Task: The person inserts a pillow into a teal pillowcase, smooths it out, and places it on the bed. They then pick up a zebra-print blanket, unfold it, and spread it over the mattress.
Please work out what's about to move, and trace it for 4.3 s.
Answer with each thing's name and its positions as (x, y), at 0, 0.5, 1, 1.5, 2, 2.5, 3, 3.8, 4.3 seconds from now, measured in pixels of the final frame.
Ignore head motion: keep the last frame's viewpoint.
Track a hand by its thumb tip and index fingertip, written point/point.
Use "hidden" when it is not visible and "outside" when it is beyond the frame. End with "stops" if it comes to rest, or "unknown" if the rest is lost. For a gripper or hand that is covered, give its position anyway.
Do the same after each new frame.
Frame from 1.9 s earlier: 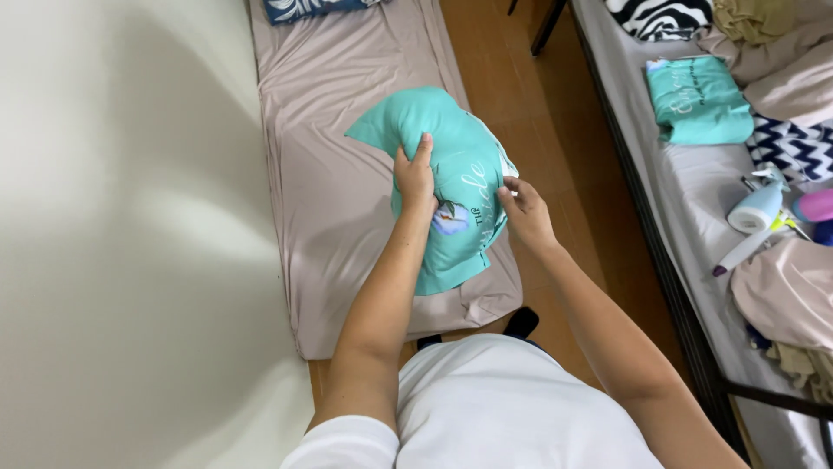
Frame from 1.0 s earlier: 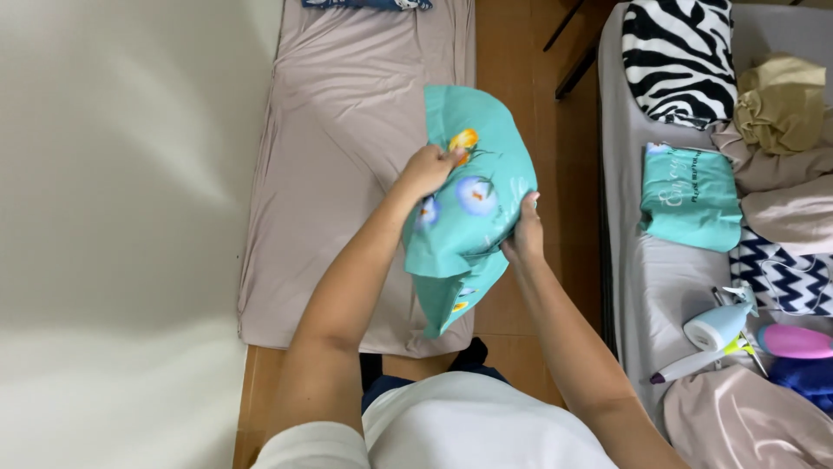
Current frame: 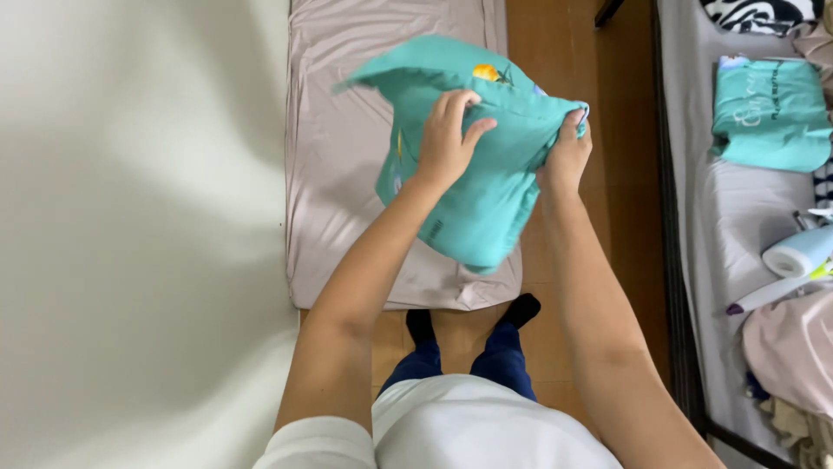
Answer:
pillow in teal floral pillowcase: (469, 150) (501, 187) (611, 152) (767, 95) outside (831, 72) (821, 79) (813, 69) outside
left hand: (494, 116)/(477, 107) (491, 116)/(490, 117) (553, 73)/(565, 71) (666, 82)/(678, 74) (714, 20)/(728, 13) outside (784, 98)/(781, 61) (786, 90)/(790, 64) outside
right hand: (576, 110)/(558, 108) (595, 87)/(575, 103) (670, 250)/(637, 253) (771, 202)/(753, 194) outside outside outside outside outside

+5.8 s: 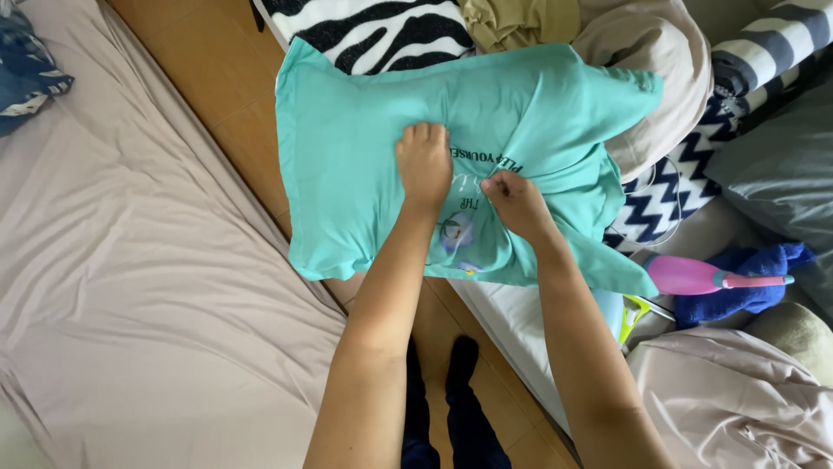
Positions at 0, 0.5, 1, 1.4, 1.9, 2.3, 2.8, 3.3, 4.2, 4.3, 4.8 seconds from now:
pillow in teal floral pillowcase: (445, 167) (448, 168) (451, 177) (453, 182) (443, 182) (443, 190) (441, 183) (438, 175) (453, 175) (453, 171) (449, 160)
left hand: (443, 140)/(441, 136) (455, 119)/(447, 118) (394, 105)/(398, 102) (390, 127)/(403, 120) (505, 70)/(485, 68) (486, 98)/(485, 94) (458, 110)/(461, 115) (466, 80)/(469, 76) (392, 126)/(391, 120) (367, 125)/(367, 121) (357, 166)/(356, 161)
right hand: (484, 184)/(490, 193) (472, 196)/(482, 206) (500, 161)/(492, 185) (539, 146)/(510, 192) (611, 142)/(589, 161) (605, 138)/(587, 165) (518, 77)/(517, 88) (574, 145)/(571, 137) (454, 171)/(460, 145) (450, 170)/(452, 143) (421, 168)/(418, 140)

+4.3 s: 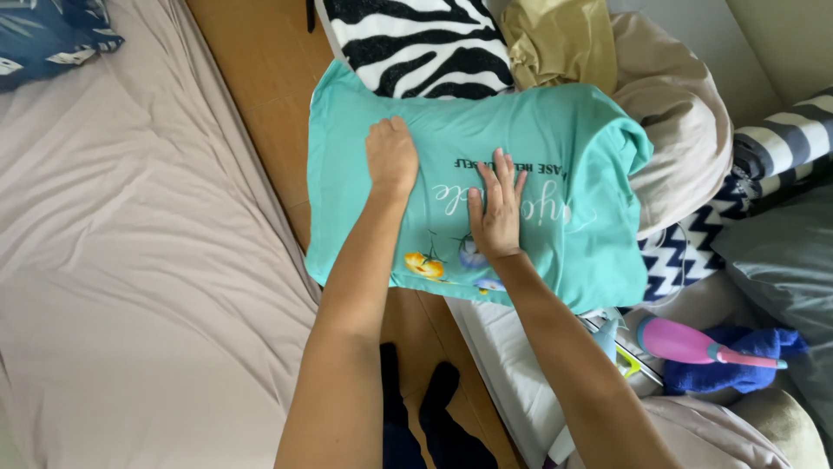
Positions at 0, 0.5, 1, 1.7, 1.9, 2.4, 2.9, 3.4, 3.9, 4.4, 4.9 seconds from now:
pillow in teal floral pillowcase: (475, 193) (471, 182) (467, 186) (485, 191) (500, 173) (510, 179) (511, 180) (507, 175) (509, 181) (533, 172) (516, 176)
left hand: (402, 135)/(402, 131) (381, 172)/(381, 167) (394, 149)/(392, 146) (413, 129)/(407, 144) (367, 135)/(387, 145) (495, 257)/(497, 266) (516, 193)/(486, 158) (551, 222)/(543, 189) (635, 237)/(625, 196) (607, 222)/(625, 198) (536, 209)/(517, 175)
right hand: (473, 191)/(480, 166) (444, 185)/(446, 158) (448, 187)/(453, 159) (533, 270)/(527, 267) (608, 197)/(601, 209) (488, 202)/(503, 178) (648, 237)/(678, 240) (666, 140)/(697, 149) (697, 164)/(677, 167) (626, 227)/(638, 207) (574, 229)/(596, 209)

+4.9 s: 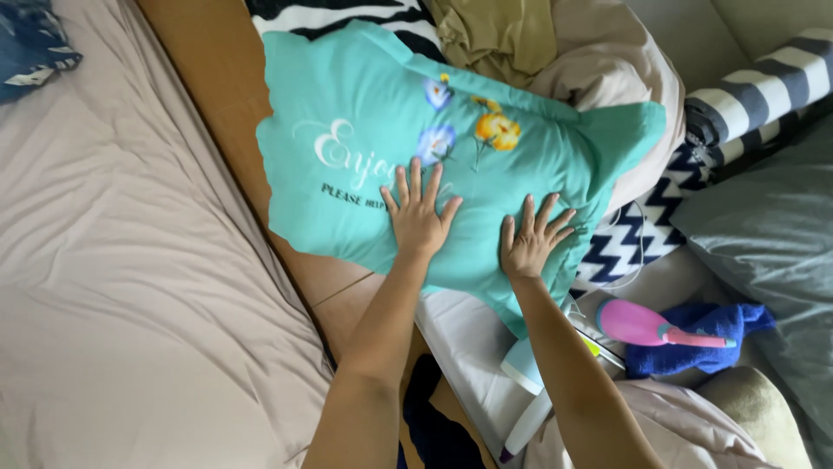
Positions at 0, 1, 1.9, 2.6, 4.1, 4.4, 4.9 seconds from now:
pillow in teal floral pillowcase: (440, 167) (427, 164) (426, 154) (429, 156) (430, 143) (434, 139) (437, 153)
left hand: (459, 200)/(438, 166) (376, 129)/(363, 102) (351, 109)/(363, 92) (291, 179)/(298, 191) (435, 140)/(402, 97) (433, 129)/(407, 91) (415, 156)/(391, 116)
right hand: (507, 217)/(530, 195) (368, 134)/(378, 107) (367, 117)/(371, 90) (324, 212)/(327, 181) (471, 184)/(485, 156) (469, 174)/(482, 146) (462, 189)/(474, 160)

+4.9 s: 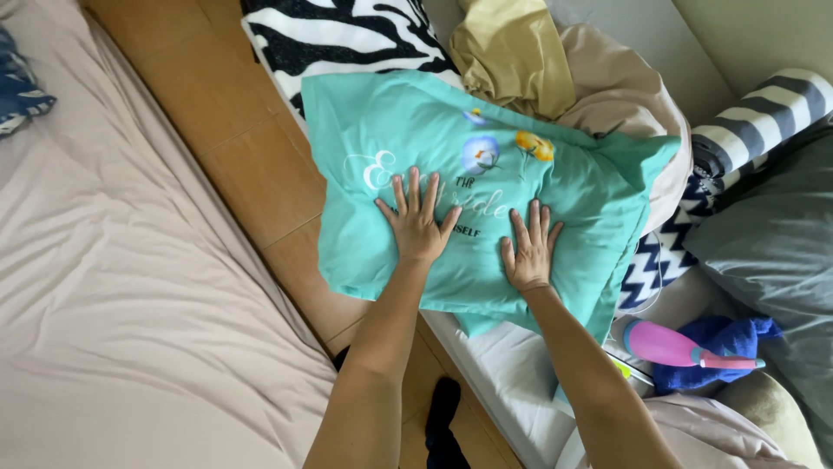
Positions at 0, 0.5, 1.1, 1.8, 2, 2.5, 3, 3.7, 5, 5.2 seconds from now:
pillow in teal floral pillowcase: (479, 206) (482, 204) (481, 190) (474, 190) (470, 191) (481, 198) (482, 201) (451, 219) (122, 202) (71, 199)
left hand: (459, 211)/(434, 175) (470, 224)/(458, 188) (491, 221)/(490, 217) (485, 204)/(452, 202) (477, 205)/(464, 207) (490, 221)/(481, 221) (493, 234)/(484, 236) (328, 248)/(372, 285) (34, 246)/(65, 248) outside
right hand: (504, 238)/(513, 210) (523, 236)/(526, 236) (533, 240)/(514, 261) (507, 236)/(488, 262) (502, 234)/(484, 260) (508, 219)/(488, 262) (513, 205)/(493, 242) (453, 240)/(449, 270) (69, 187)/(98, 214) (17, 167)/(49, 194)

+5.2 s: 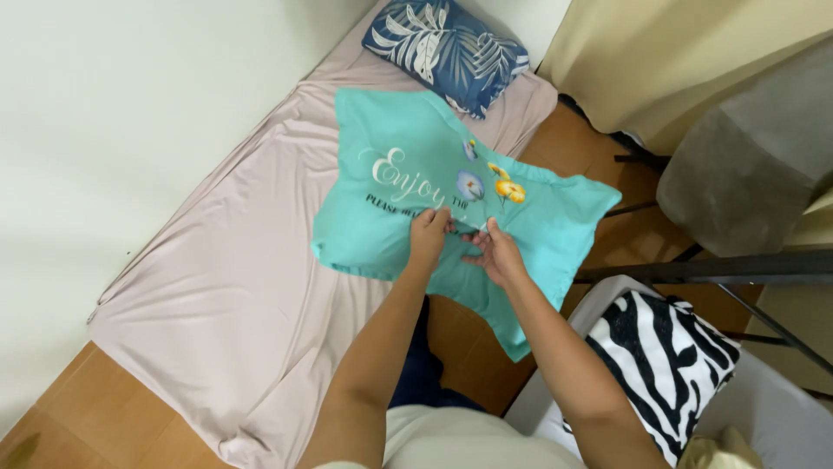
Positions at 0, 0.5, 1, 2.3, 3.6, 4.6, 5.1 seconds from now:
pillow in teal floral pillowcase: (456, 206) (454, 131) (452, 88) (458, 61) stops
left hand: (446, 209)/(449, 222) (459, 102)/(462, 116) (466, 39)/(470, 52) (479, 32)/(477, 29) (576, 237)/(583, 227) outside outside
right hand: (493, 220)/(481, 239) (497, 123)/(487, 137) (492, 67)/(484, 80) (500, 49)/(491, 60) (585, 257)/(586, 248) outside outside

